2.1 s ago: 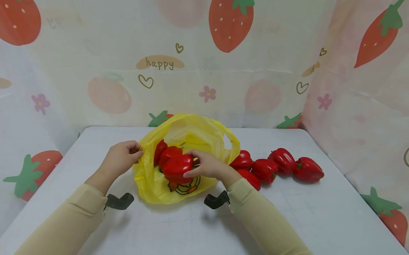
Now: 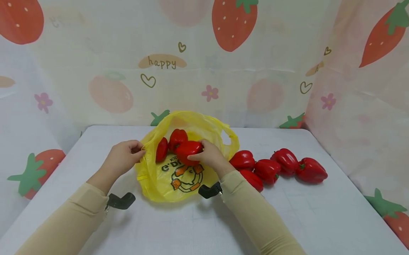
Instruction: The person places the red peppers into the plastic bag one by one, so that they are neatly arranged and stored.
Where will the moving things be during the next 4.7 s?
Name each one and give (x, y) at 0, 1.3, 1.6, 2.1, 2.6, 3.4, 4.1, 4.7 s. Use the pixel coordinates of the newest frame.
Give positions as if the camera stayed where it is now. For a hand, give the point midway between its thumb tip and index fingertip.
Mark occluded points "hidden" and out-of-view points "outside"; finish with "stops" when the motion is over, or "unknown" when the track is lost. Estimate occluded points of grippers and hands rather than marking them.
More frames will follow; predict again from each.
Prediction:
red bell pepper: (189, 152) (178, 151) stops
right hand: (190, 149) (179, 147) (177, 146) (179, 148) (182, 143) (205, 138) (241, 156) (244, 172)

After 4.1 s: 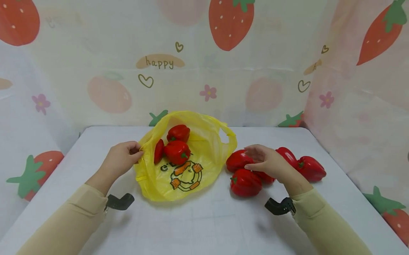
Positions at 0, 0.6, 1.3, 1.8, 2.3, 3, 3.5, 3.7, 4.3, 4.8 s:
red bell pepper: (246, 183) (245, 183) (243, 187) (240, 192) (239, 190) (238, 186) (226, 167) (217, 162) (199, 156) (196, 157)
right hand: (239, 156) (242, 171) (244, 179) (242, 184) (239, 184) (237, 181) (226, 166) (217, 160) (199, 154) (197, 153)

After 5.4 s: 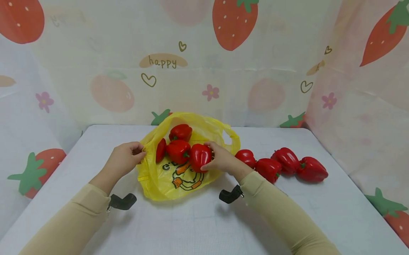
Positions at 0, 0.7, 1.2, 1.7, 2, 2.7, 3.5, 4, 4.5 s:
right hand: (200, 153) (199, 155) (201, 153) (206, 147) (215, 144) (246, 145) (267, 154) (263, 162) (264, 165)

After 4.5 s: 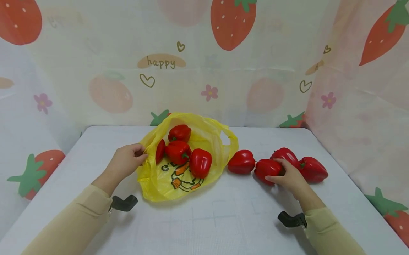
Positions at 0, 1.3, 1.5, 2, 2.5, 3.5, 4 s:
red bell pepper: (268, 171) (270, 170) (265, 169) (242, 170) (222, 176) (210, 177) (205, 170)
right hand: (263, 165) (266, 164) (260, 163) (239, 165) (221, 170) (209, 171) (206, 166)

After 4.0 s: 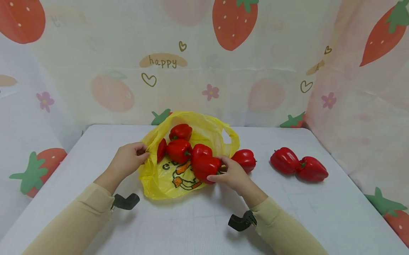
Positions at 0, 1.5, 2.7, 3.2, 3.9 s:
red bell pepper: (206, 169) (201, 156) stops
right hand: (207, 165) (200, 152) (201, 153) (203, 150) (213, 141)

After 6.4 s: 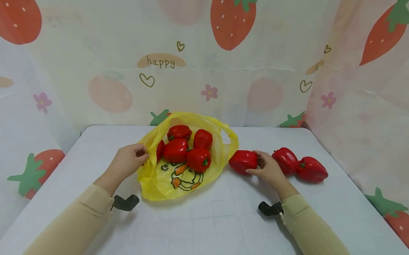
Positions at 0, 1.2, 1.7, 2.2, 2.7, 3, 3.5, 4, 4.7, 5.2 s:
red bell pepper: (243, 162) (256, 148) (241, 144) (216, 150) (194, 155) (182, 160) (174, 164) (167, 167) (167, 170) (166, 171)
left hand: (151, 155) (151, 156) (151, 155) (150, 154) (149, 152) (149, 151) (147, 150) stops
right hand: (244, 158) (256, 146) (243, 142) (218, 147) (198, 151) (187, 156) unknown

